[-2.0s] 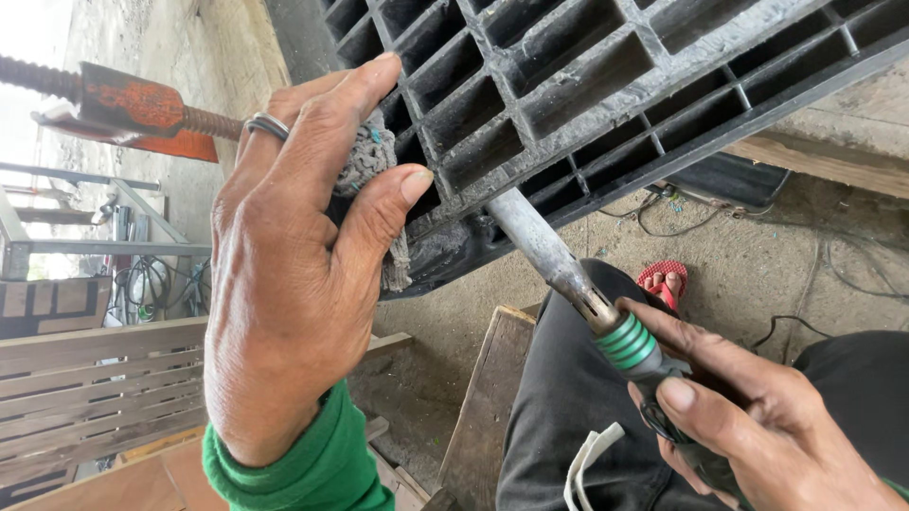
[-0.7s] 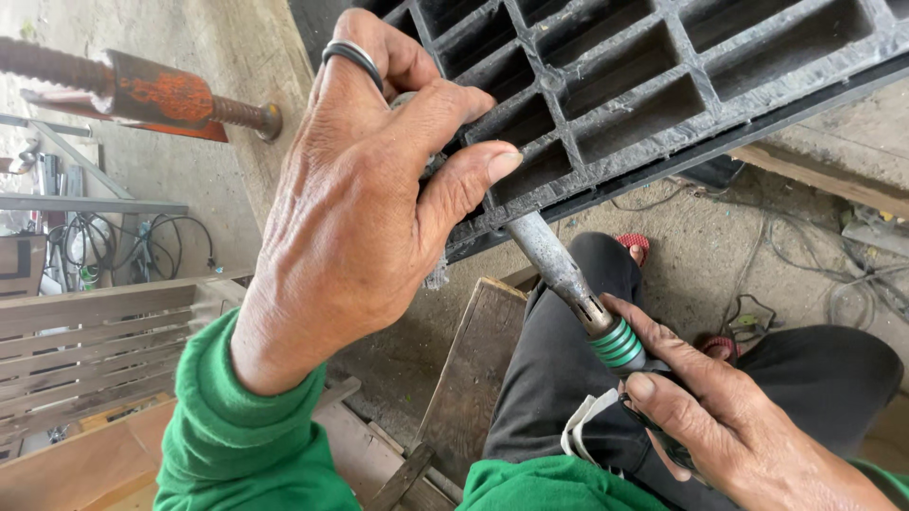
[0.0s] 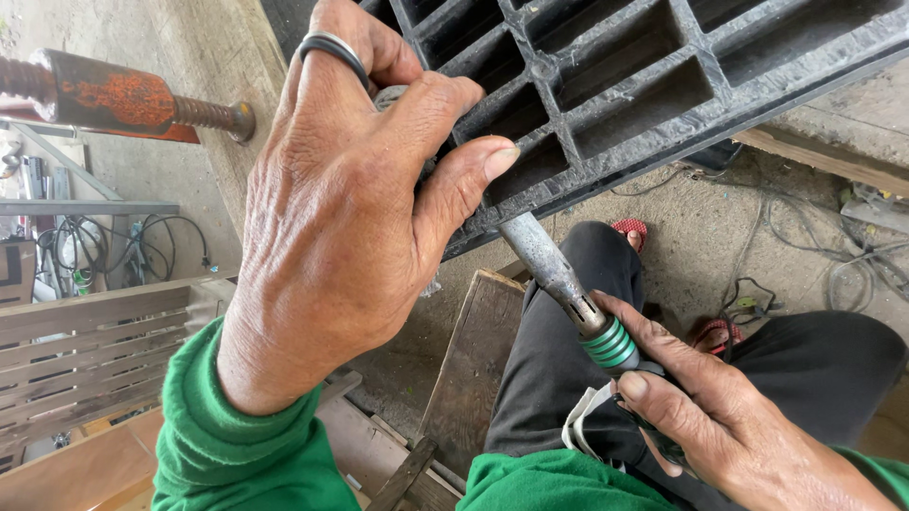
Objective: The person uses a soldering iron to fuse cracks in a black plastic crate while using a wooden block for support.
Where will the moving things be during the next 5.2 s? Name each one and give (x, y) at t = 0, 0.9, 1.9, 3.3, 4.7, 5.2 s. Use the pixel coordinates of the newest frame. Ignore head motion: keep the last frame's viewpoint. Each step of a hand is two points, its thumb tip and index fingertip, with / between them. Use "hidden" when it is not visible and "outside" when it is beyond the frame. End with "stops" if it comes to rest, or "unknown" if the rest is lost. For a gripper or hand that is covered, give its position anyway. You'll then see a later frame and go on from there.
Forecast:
soldering iron with green and black handle: (588, 315) (590, 319) (637, 317) (634, 320) (608, 351) (627, 339)
gray rag: (415, 150) (423, 175) (401, 121) (409, 118) (419, 205) (397, 133)
left hand: (505, 161)/(460, 88) (507, 175)/(462, 115) (516, 181)/(449, 148) (515, 187)/(460, 142) (516, 209)/(457, 149) (506, 202)/(452, 155)
right hand: (631, 374)/(616, 318) (632, 381)/(612, 313) (679, 374)/(666, 319) (686, 382)/(666, 316) (655, 409)/(610, 339) (682, 398)/(643, 334)

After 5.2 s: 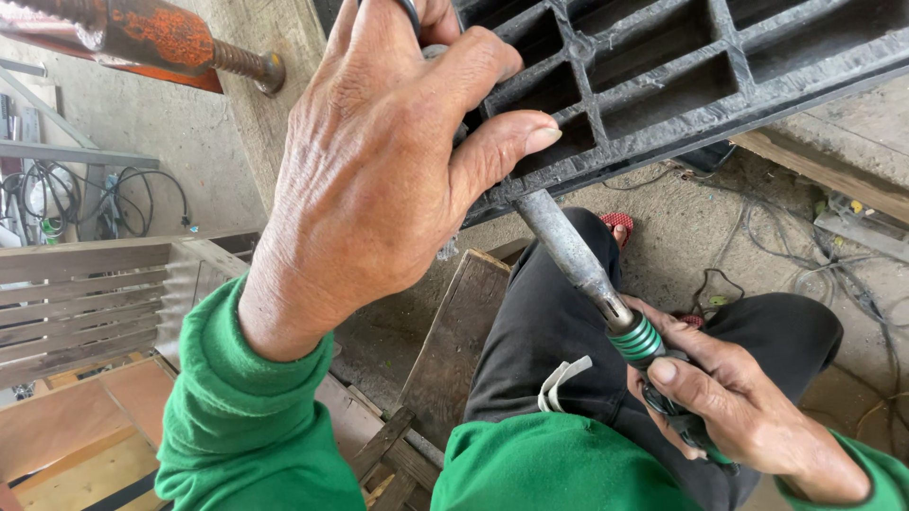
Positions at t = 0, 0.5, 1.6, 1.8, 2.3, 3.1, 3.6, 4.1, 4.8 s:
soldering iron with green and black handle: (616, 314) (611, 315) (608, 316) (611, 318) (616, 320) (617, 346) (623, 345) (621, 347) (637, 346)
gray rag: (436, 57) (437, 59) (441, 60) (443, 59) (477, 125) (486, 140) (491, 143) stops
left hand: (540, 146)/(490, 90) (533, 140)/(484, 94) (533, 138)/(481, 99) (533, 138)/(481, 94) (488, 180)/(491, 42) (498, 225)/(530, 146) (506, 236)/(540, 160) (502, 242)/(536, 152) (521, 247)/(525, 161)
right hand: (664, 372)/(631, 311) (658, 373)/(627, 314) (650, 373)/(625, 315) (651, 374)/(628, 314) (648, 379)/(630, 319) (658, 395)/(617, 347) (670, 392)/(614, 351) (663, 394)/(625, 342) (682, 405)/(667, 352)

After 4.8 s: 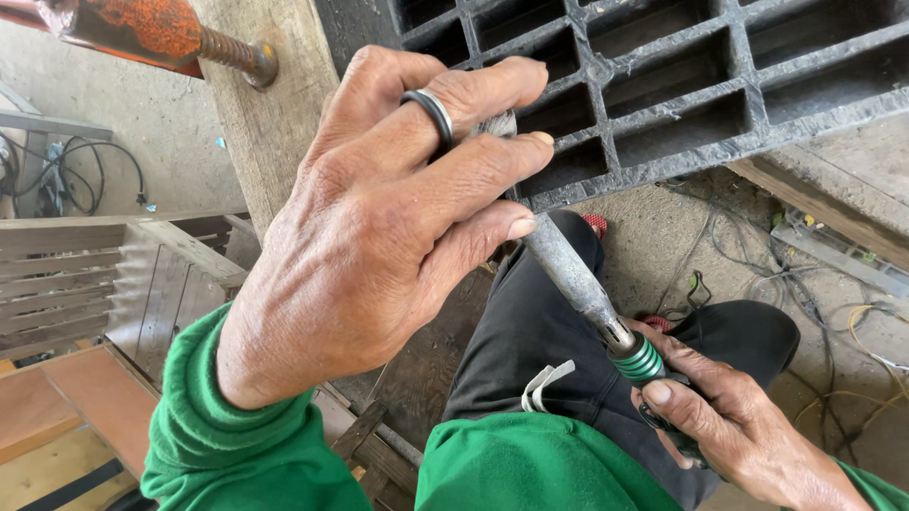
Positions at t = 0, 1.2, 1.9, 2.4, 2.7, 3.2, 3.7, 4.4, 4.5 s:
soldering iron with green and black handle: (618, 335) (614, 337) (615, 339) (572, 329) (573, 348) (581, 348) (592, 356) stops
gray rag: (498, 128) (495, 133) (471, 157) (454, 173) (440, 167) (457, 169) (471, 182) stops
left hand: (525, 231)/(536, 142) (514, 240)/(526, 154) (511, 243)/(522, 160) (506, 221)/(503, 137) (490, 210)/(477, 142) (501, 217)/(494, 143) (513, 226)/(508, 132) (508, 228)/(505, 145) (511, 230)/(509, 140)
right hand: (658, 393)/(645, 342) (647, 388)/(629, 334) (650, 394)/(630, 335) (601, 388)/(585, 334) (602, 400)/(578, 345) (612, 398)/(582, 340) (624, 406)/(589, 347) stops

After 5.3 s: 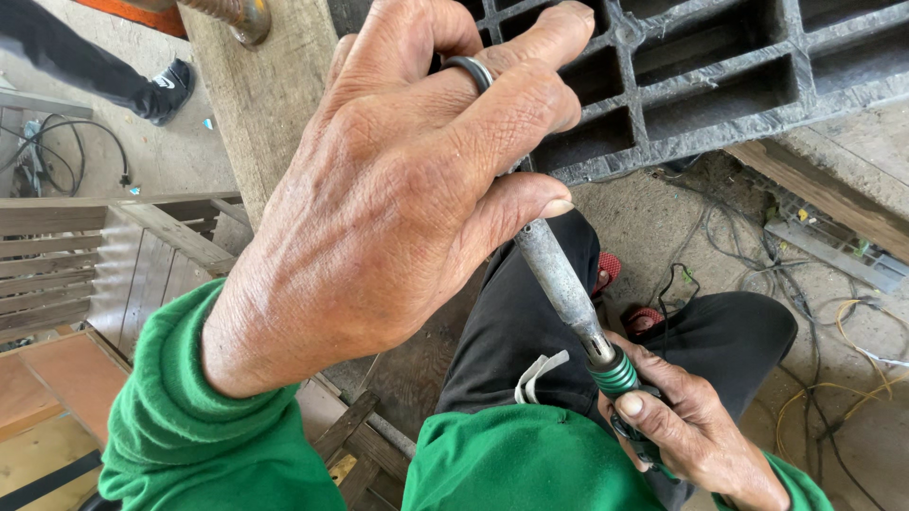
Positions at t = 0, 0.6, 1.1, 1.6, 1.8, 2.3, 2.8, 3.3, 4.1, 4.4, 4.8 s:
soldering iron with green and black handle: (599, 349) (596, 349) (565, 355) (561, 357) (551, 362) (530, 364) (533, 357) (526, 358) stops
gray rag: hidden hidden (489, 132) (493, 131) (501, 130) (610, 94) (626, 94) (566, 33) (583, 43) (584, 46) (588, 62)
left hand: (552, 216)/(552, 121) (547, 226)/(554, 113) (530, 182)/(515, 109) (527, 192)/(519, 117) (535, 192)/(532, 113) (582, 181)/(643, 87) (556, 104)/(662, 51) (553, 130)/(662, 50) (558, 140)/(667, 60) (558, 144)/(667, 64) (575, 154)/(676, 80)
right hand: (626, 398)/(595, 336) (625, 400)/(596, 339) (590, 408)/(557, 346) (587, 408)/(550, 348) (561, 420)/(532, 352) (486, 437)/(501, 348) (490, 427)/(503, 340) (492, 422)/(495, 352) (489, 417)/(493, 349) (486, 415)/(492, 346) (483, 408)/(493, 347)

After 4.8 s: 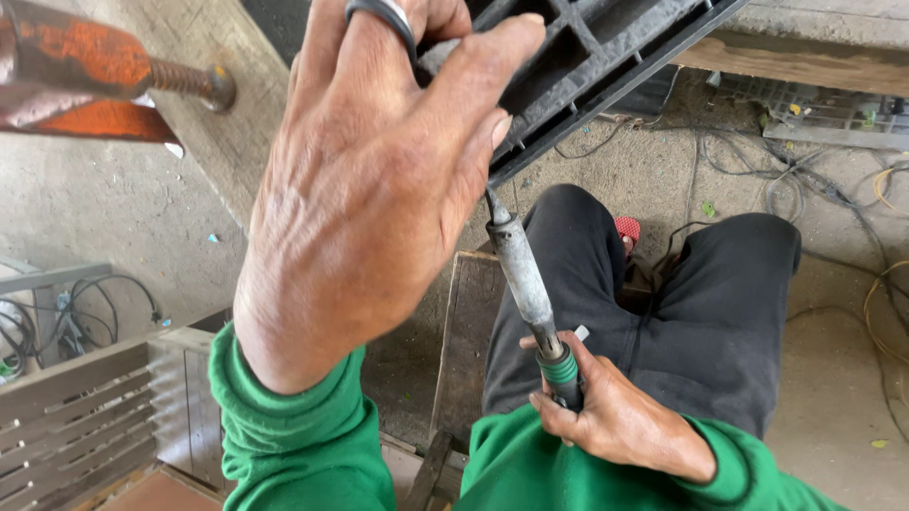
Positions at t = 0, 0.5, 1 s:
gray rag: (438, 58) (457, 147) (474, 129)
left hand: (471, 135)/(508, 41) (459, 130)/(488, 40) (467, 126)/(503, 42)

